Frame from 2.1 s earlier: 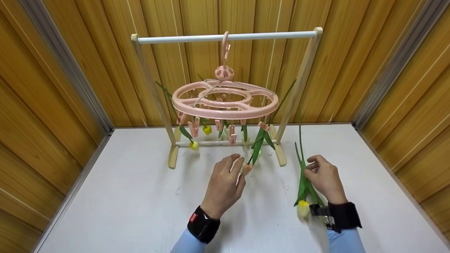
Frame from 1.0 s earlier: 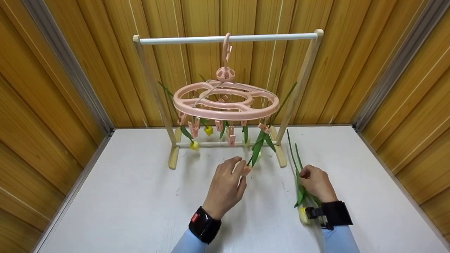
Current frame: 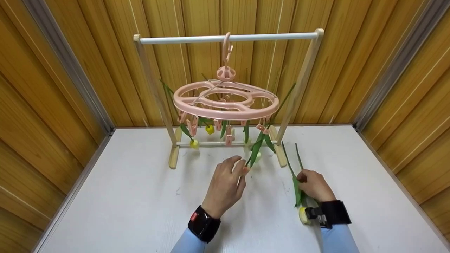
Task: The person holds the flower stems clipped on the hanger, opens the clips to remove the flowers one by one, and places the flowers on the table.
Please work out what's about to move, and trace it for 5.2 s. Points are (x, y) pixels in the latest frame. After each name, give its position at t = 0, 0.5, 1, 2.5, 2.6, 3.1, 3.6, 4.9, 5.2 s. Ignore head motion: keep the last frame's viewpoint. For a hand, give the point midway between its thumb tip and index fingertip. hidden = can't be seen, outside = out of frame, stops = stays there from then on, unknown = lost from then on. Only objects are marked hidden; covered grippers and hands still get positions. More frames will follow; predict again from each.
pink tulip: (262, 136) (262, 136) (262, 136) (262, 136) (262, 136) (258, 140) (261, 140) (252, 148) (252, 150)
left hand: (248, 171) (247, 171) (247, 169) (259, 152) (259, 152) (255, 152) (250, 149) (243, 147) (242, 146)
right hand: (302, 185) (301, 184) (300, 180) (262, 156) (260, 156) (257, 156) (258, 159) (257, 163) (254, 161)

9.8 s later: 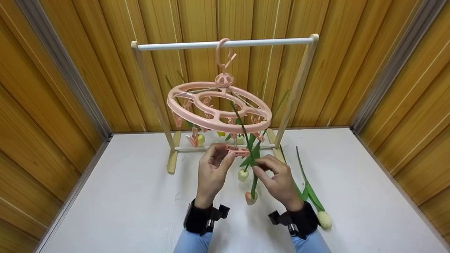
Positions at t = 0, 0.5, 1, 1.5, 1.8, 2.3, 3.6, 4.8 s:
pink tulip: (252, 157) (253, 157) (254, 157) (257, 158) (263, 155) (277, 155) (294, 156) (292, 167)
left hand: (237, 152) (237, 150) (232, 147) (229, 145) (234, 147) (235, 155) (229, 162) (236, 166)
right hand: (255, 168) (257, 168) (259, 168) (263, 168) (268, 167) (280, 164) (297, 165) (296, 171)

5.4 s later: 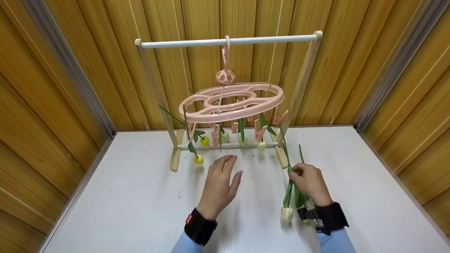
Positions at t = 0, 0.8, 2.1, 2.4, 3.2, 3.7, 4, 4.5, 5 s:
pink tulip: (290, 173) (287, 178) (285, 182) (285, 183) (284, 185) (286, 187) (283, 188) stops
left hand: (243, 167) (248, 171) (248, 172) (249, 172) (248, 171) (247, 171) (247, 171) (245, 167) (227, 158)
right hand: (294, 175) (291, 183) (291, 185) (291, 187) (291, 191) (290, 191) (286, 192) (284, 184) (274, 173)

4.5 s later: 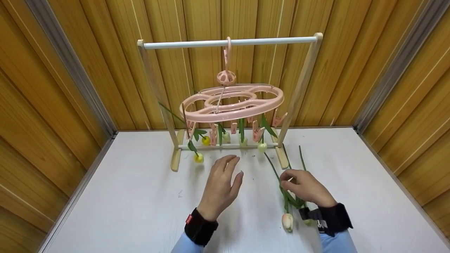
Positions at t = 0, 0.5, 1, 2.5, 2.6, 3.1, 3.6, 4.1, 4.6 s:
yellow tulip: (189, 138) (189, 138) (189, 138) (200, 144) (204, 145) (222, 155) (228, 156) stops
left hand: (245, 167) (227, 158) (203, 149) (201, 142) (202, 141) (222, 148) stops
right hand: (284, 184) (274, 173) (255, 164) (233, 162) (231, 162) (223, 167) (227, 167) (231, 167) (232, 168)

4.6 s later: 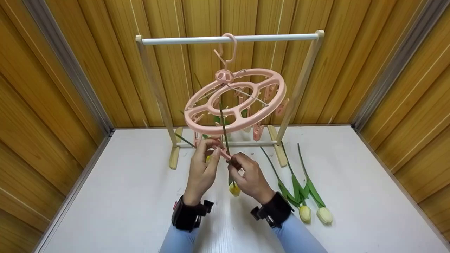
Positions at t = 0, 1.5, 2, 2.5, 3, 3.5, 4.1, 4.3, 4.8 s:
right hand: (232, 167) (233, 174) (237, 173) (237, 172) (238, 172) stops

